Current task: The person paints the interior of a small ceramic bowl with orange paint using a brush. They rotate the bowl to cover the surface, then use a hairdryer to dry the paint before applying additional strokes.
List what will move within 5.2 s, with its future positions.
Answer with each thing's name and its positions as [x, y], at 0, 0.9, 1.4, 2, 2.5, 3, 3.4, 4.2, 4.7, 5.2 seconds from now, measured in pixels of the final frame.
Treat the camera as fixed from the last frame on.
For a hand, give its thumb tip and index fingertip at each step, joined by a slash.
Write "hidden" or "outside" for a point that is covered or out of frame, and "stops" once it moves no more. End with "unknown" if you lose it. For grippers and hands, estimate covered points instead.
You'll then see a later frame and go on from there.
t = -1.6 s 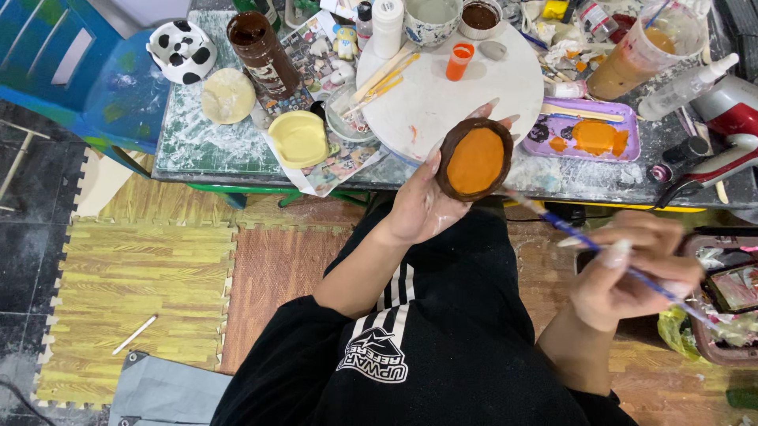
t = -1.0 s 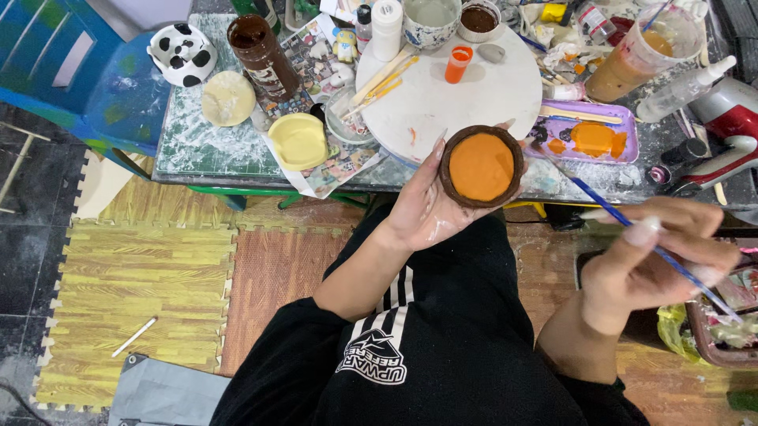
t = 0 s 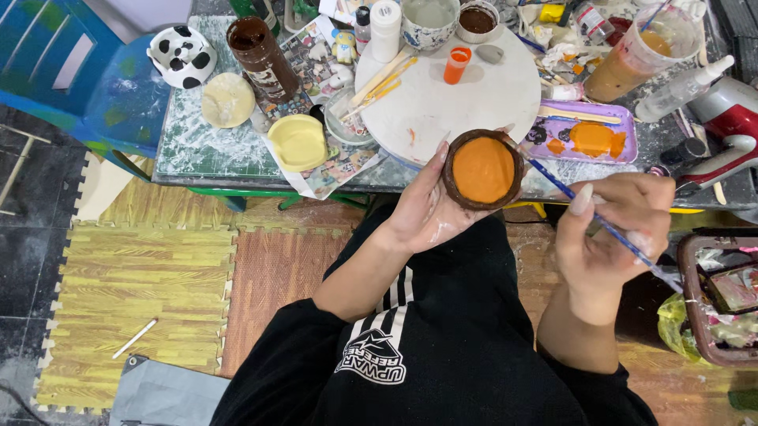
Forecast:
small brown bowl with orange interior: [483, 170] [484, 171] [480, 171] [480, 174] [480, 175] [475, 175] [473, 177] [469, 177] [465, 182] [462, 183]
blue-handled paintbrush: [595, 215] [546, 225] [563, 217] [555, 233] [551, 239] [548, 252] [553, 254] [608, 251] [587, 248] [578, 253]
left hand: [444, 144]/[498, 136] [442, 143]/[500, 137] [441, 144]/[496, 136] [440, 139]/[506, 136] [441, 142]/[505, 139] [436, 142]/[504, 138] [429, 144]/[502, 136] [419, 170]/[475, 151] [417, 189]/[487, 145] [414, 195]/[483, 151]
right hand: [576, 185]/[604, 204] [531, 196]/[556, 210] [549, 191]/[575, 205] [532, 208]/[558, 219] [525, 216]/[556, 227] [517, 233]/[542, 243] [521, 241]/[546, 244] [583, 224]/[618, 232] [561, 223]/[589, 230] [541, 225]/[557, 241]

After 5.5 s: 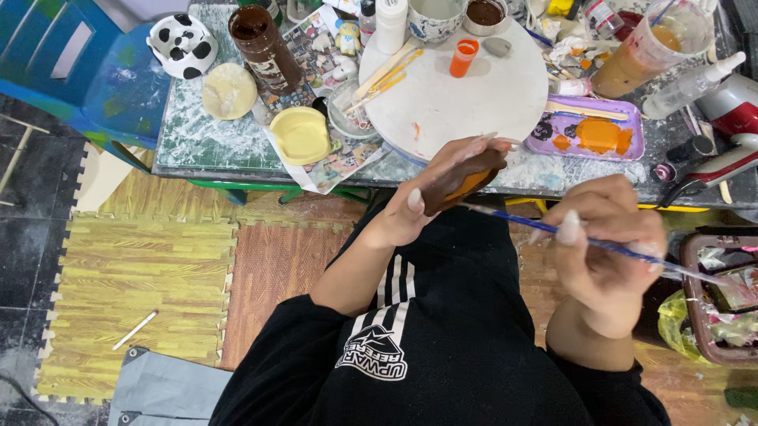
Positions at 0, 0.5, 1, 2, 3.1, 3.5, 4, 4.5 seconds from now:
small brown bowl with orange interior: [462, 181] [461, 179] [464, 173] [469, 158] [464, 157] [461, 153] [468, 159] [469, 164]
blue-handled paintbrush: [592, 243] [593, 256] [576, 261] [577, 240] [555, 228] [548, 223] [543, 209] [524, 223]
left hand: [416, 192]/[488, 148] [416, 189]/[482, 145] [416, 181]/[482, 134] [430, 141]/[485, 110] [425, 130]/[484, 111] [420, 126]/[479, 110] [430, 134]/[478, 123] [435, 134]/[490, 130]
right hand: [557, 217]/[589, 223] [553, 222]/[581, 243] [536, 227]/[561, 247] [548, 213]/[578, 223] [534, 201]/[554, 216] [531, 211]/[549, 215] [521, 198]/[543, 204] [507, 227]/[518, 216]

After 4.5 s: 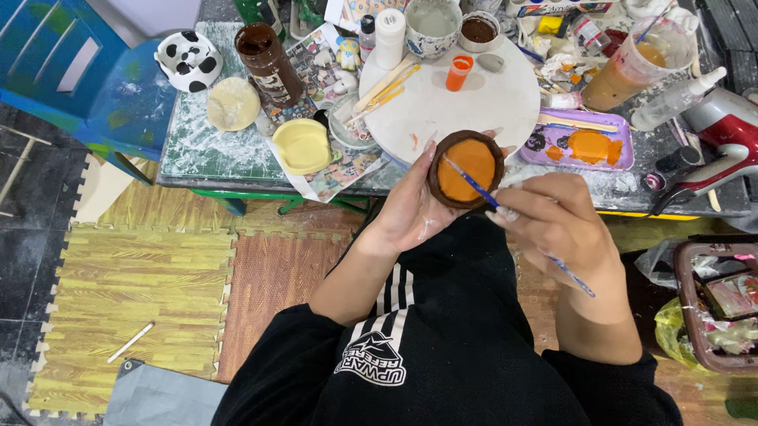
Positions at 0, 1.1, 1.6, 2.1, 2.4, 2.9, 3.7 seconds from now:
small brown bowl with orange interior: [465, 169] [465, 166] [472, 172] [473, 178] [474, 177] [469, 170] [406, 124]
blue-handled paintbrush: [519, 225] [558, 245] [563, 249] [548, 236] [551, 227] [580, 218] [626, 146]
left hand: [433, 141]/[485, 137] [434, 149]/[482, 122] [436, 154]/[478, 138] [437, 146]/[501, 139] [434, 146]/[499, 139] [430, 143]/[489, 129] [370, 120]/[403, 90]
right hand: [502, 229]/[513, 218] [529, 222]/[549, 227] [532, 226]/[560, 228] [519, 211]/[541, 218] [526, 193]/[561, 204] [570, 187]/[602, 205] [647, 162]/[642, 169]

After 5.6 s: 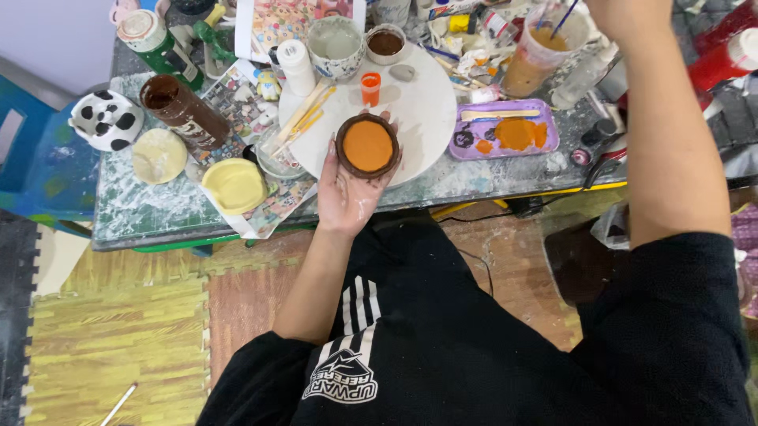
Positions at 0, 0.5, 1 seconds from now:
small brown bowl with orange interior: [367, 146] [381, 149] [384, 156]
left hand: [332, 139]/[364, 113] [346, 142]/[381, 116] [346, 148]/[381, 124]

